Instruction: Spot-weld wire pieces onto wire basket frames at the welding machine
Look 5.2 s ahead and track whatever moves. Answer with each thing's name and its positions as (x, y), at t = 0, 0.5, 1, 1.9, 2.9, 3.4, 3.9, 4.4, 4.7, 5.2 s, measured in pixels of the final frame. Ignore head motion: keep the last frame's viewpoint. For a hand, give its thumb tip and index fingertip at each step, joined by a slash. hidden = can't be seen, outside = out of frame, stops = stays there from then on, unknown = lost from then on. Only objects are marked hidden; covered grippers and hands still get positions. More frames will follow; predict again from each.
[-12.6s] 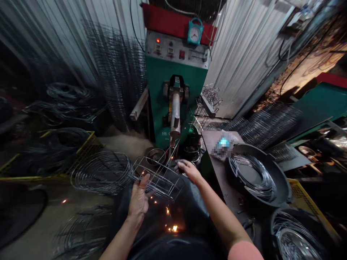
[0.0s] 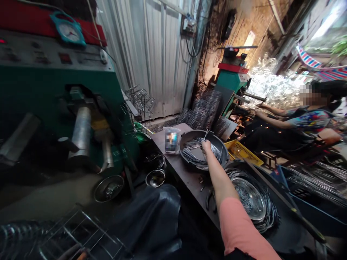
round wire basket frame: hidden hidden (73, 259) (84, 215) (87, 199) (88, 197) (88, 197) (84, 200) (85, 198) (76, 199)
curved wire handle piece: (197, 143) (190, 134) (189, 136) (113, 184) (118, 171) (118, 170) (118, 170) (126, 169) (126, 170) (126, 167)
right hand: (202, 141)/(201, 141) (201, 129)/(203, 129) (199, 138)/(197, 140) (128, 169)/(129, 169) (129, 160)/(130, 161) (129, 158)/(130, 159) (129, 158)/(130, 159) (141, 157)/(140, 157) (141, 159)/(139, 158) (152, 164)/(147, 161)

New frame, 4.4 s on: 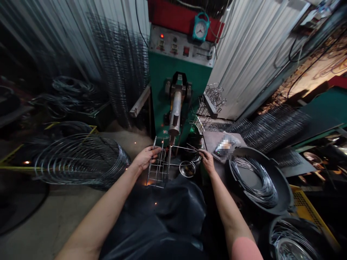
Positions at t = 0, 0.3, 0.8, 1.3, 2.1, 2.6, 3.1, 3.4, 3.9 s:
round wire basket frame: (158, 163) (159, 162) (156, 160) (161, 162) (162, 158) (161, 156) (162, 157) (161, 157) (155, 186)
curved wire handle piece: (183, 155) (183, 156) (182, 152) (180, 154) (180, 150) (179, 149) (180, 149) (180, 148) (184, 162)
left hand: (163, 150)/(159, 149) (163, 149)/(159, 150) (157, 149)/(152, 150) (162, 151)/(158, 151) (164, 147)/(160, 147) (164, 143)/(160, 144) (164, 144)/(160, 144) (164, 144)/(160, 146) (152, 168)/(154, 168)
right hand: (199, 152)/(197, 151) (198, 154)/(196, 151) (201, 162)/(198, 157) (188, 154)/(186, 154) (187, 149)/(185, 149) (186, 145)/(184, 146) (186, 146)/(184, 147) (185, 147)/(184, 147) (161, 211)/(155, 204)

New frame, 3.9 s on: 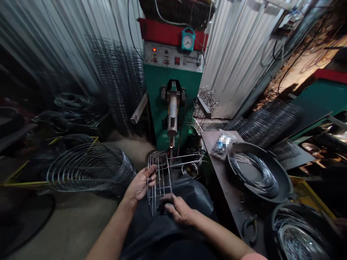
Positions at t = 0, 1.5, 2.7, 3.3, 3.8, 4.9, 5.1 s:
round wire basket frame: (159, 183) (148, 182) (163, 164) (164, 163) (163, 161) (164, 157) (163, 156)
curved wire handle piece: (184, 160) (180, 176) (180, 154) (180, 153) (180, 151) stops
left hand: (156, 166)/(157, 167) (145, 186)/(144, 181) (164, 153)/(160, 151) (164, 150)/(160, 150) (164, 150)/(159, 149) (165, 144)/(159, 145) (165, 144)/(159, 145)
right hand: (167, 205)/(160, 200) (205, 176)/(201, 174) (178, 149)/(179, 151) (177, 146)/(178, 148) (180, 150)/(182, 153) (179, 145)/(180, 147) (179, 144)/(181, 147)

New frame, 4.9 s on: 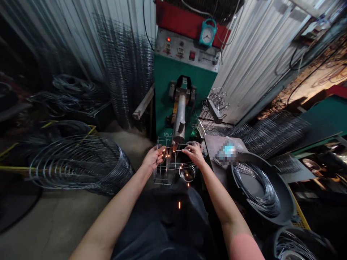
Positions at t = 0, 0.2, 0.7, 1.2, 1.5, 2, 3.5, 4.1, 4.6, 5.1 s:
round wire basket frame: (164, 160) (164, 160) (164, 166) (164, 164) (164, 167) (156, 169) (152, 184) (163, 166) (164, 164) (151, 180)
curved wire handle piece: (182, 155) (183, 154) (184, 156) (184, 156) (183, 158) (185, 161) (178, 168) (182, 148) (182, 147) (185, 157)
left hand: (167, 147)/(161, 146) (167, 147)/(161, 147) (167, 151)/(161, 148) (168, 153)/(161, 150) (168, 154)/(161, 152) (154, 162)/(154, 157) (150, 173)/(146, 169) (164, 155)/(158, 156) (166, 151)/(160, 155) (139, 173)/(140, 171)
right hand: (182, 149)/(183, 151) (182, 149)/(184, 151) (183, 154)/(184, 157) (183, 155)/(184, 158) (183, 155)/(184, 159) (197, 165)/(197, 157) (187, 163)/(186, 157) (186, 142)/(186, 138) (185, 140)/(184, 137) (197, 160)/(197, 157)

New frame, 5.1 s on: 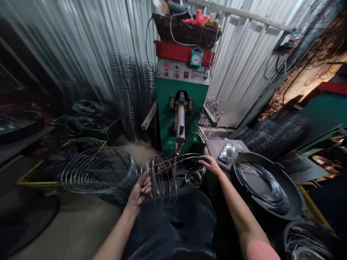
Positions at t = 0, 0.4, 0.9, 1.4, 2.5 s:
round wire basket frame: (159, 181) (165, 201) (171, 240) (170, 243) (176, 226)
curved wire handle piece: (188, 159) (174, 168) (176, 151) (173, 164) (177, 155)
left hand: (149, 175)/(149, 173) (142, 176)/(137, 162) (163, 157)/(163, 151) (162, 170)/(166, 163) (167, 158)/(172, 154)
right hand: (199, 161)/(198, 159) (175, 170)/(182, 170) (189, 157)/(186, 155) (185, 166)/(182, 164) (188, 159)/(185, 155)

